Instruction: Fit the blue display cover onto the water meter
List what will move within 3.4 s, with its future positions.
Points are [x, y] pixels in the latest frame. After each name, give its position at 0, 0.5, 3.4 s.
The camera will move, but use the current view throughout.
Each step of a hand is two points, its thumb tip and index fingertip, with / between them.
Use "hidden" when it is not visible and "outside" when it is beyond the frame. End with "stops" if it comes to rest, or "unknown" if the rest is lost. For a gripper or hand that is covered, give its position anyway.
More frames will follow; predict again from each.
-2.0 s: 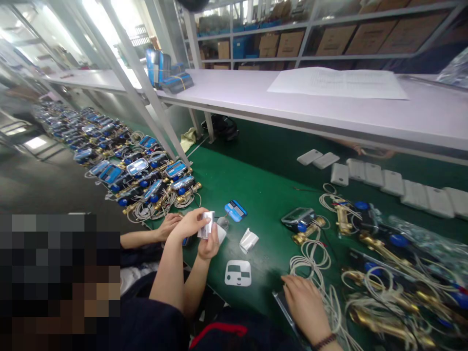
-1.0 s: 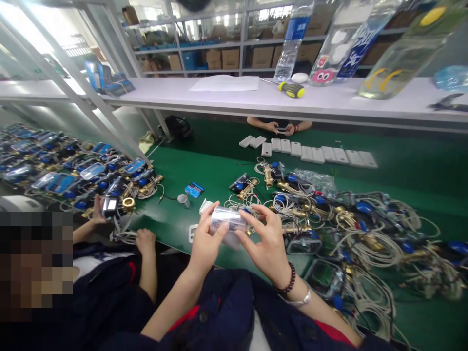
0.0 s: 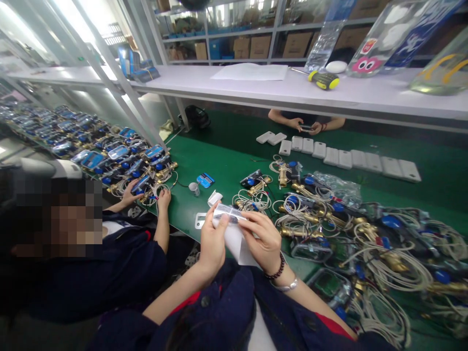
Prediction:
roll of silver labels on white backing: [230, 215] [209, 236] [242, 250]
brass water meter with black display and cable: [254, 182] [254, 182] [249, 228]
left hand: [227, 213]/[221, 202] [203, 223]/[202, 224] [238, 232]/[238, 228]
right hand: [243, 226]/[235, 225] [245, 201]/[244, 189] [248, 219]/[244, 210]

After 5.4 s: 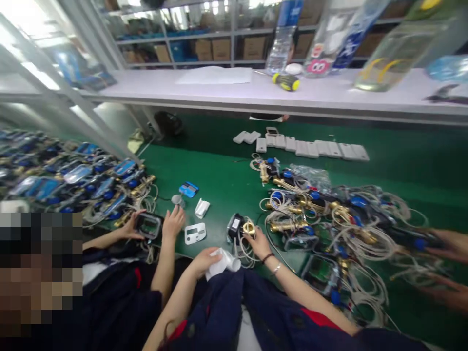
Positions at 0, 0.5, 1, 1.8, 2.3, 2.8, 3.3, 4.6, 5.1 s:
roll of silver labels on white backing: hidden [196, 263] [195, 236] [295, 254] [233, 214] [212, 165] [225, 164] stops
brass water meter with black display and cable: [240, 229] [230, 190] [225, 188] stops
brass water meter with blue cap and cable: hidden hidden hidden [295, 232] [295, 232] [295, 232] [295, 232] [257, 247] [246, 231]
brass water meter with dark display housing: [322, 276] [322, 276] [322, 276] [322, 276] [322, 276] [322, 276] [322, 276] [332, 286] [298, 259]
right hand: [244, 233]/[245, 229] [239, 186]/[237, 190] unknown

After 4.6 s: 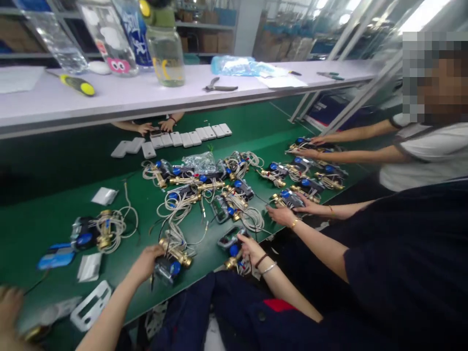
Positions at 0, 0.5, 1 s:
brass water meter with blue cap and cable: [172, 264] [157, 257] [147, 270]
brass water meter with dark display housing: [234, 246] [207, 245] [198, 253]
left hand: [153, 261]/[168, 255] [156, 268]/[143, 257] [146, 282]/[128, 275]
right hand: [237, 234]/[240, 243] [223, 252]/[219, 244] [211, 247]/[199, 239]

